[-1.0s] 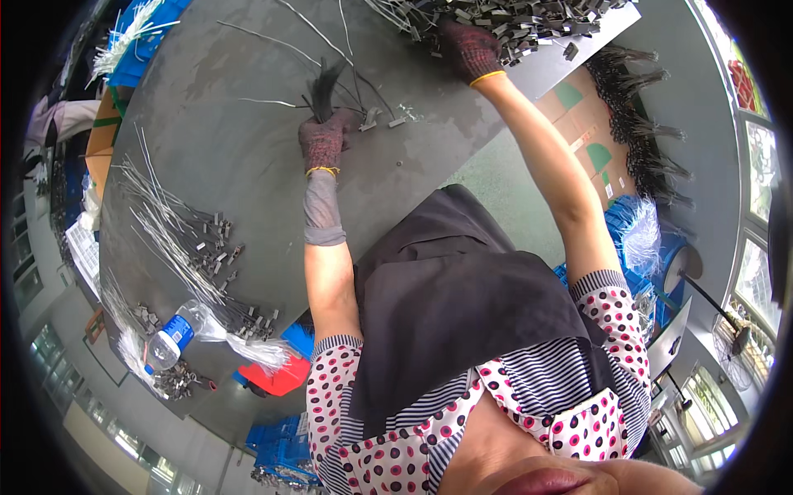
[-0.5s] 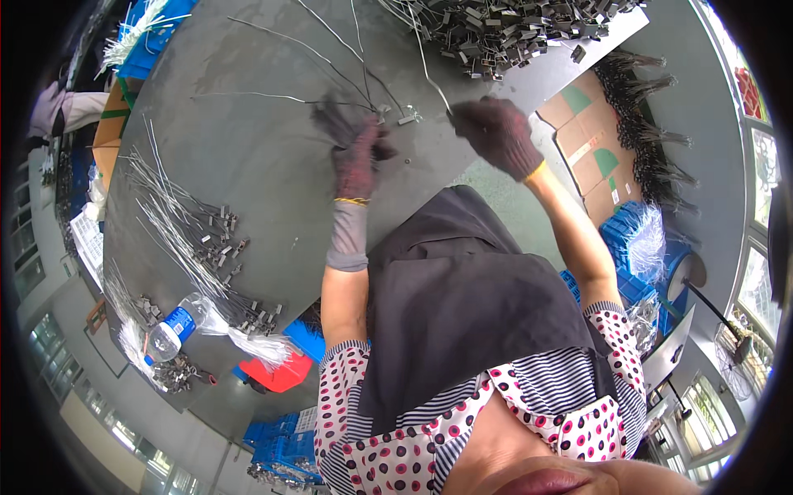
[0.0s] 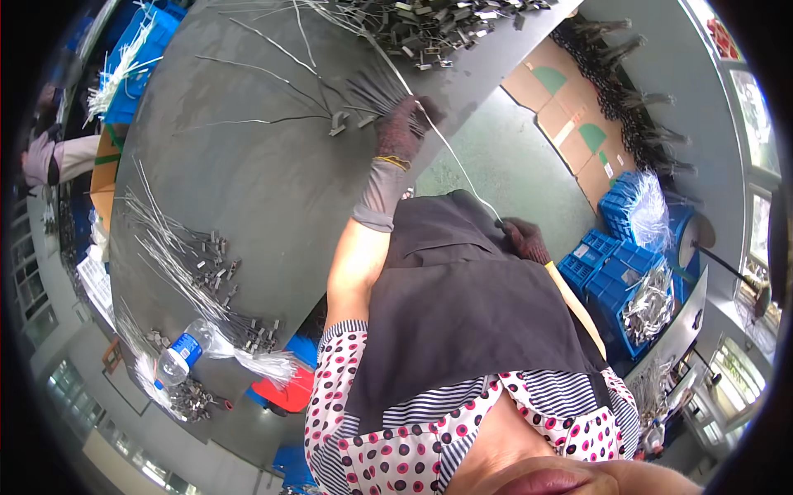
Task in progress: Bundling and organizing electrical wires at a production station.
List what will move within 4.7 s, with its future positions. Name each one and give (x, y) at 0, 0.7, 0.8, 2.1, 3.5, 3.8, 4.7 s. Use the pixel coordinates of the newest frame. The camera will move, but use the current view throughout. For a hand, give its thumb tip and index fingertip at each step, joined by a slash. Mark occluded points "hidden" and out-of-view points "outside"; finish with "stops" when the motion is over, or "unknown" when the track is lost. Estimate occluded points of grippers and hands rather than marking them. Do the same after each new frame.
bundle of black wire sleeves: (392, 106) (341, 121) (340, 121) (356, 125) (292, 117) (258, 121) (347, 174)
silver wire with metal terminal: (441, 136) (458, 164) (452, 152) (429, 160) (270, 82) (279, 73) (279, 73)
left hand: (415, 99)/(421, 97) (364, 103)/(376, 105) (361, 113)/(366, 111) (380, 121)/(388, 123) (303, 121)/(300, 132) (272, 128)/(274, 141) (371, 173)/(376, 164)
right hand: (507, 224)/(501, 221) (531, 234)/(526, 238) (524, 222)/(520, 226) (461, 178)/(453, 184) (421, 17)/(401, 27) (413, 8)/(403, 11) (430, 100)/(425, 105)

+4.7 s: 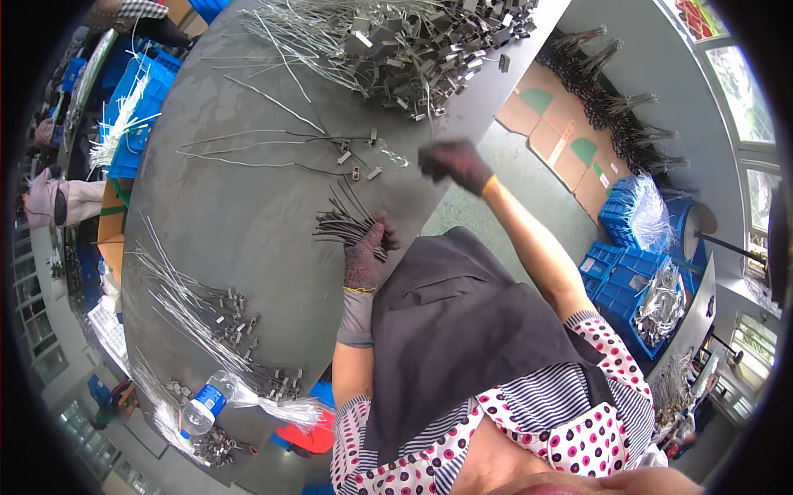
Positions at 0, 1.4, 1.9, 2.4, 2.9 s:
bundle of black wire sleeves: (356, 228) (352, 171) (375, 177) (367, 162) (327, 146)
silver wire with metal terminal: (428, 99) (451, 211) (367, 134) (305, 110) (274, 141)
left hand: (378, 225)/(381, 215) (377, 158)/(384, 152) (401, 176)/(407, 174) (387, 156)/(388, 164) (346, 149)/(344, 160)
right hand: (428, 150)/(423, 153) (532, 275)/(535, 281) (434, 206)/(427, 213) (401, 154)/(397, 163) (408, 78)/(429, 67)

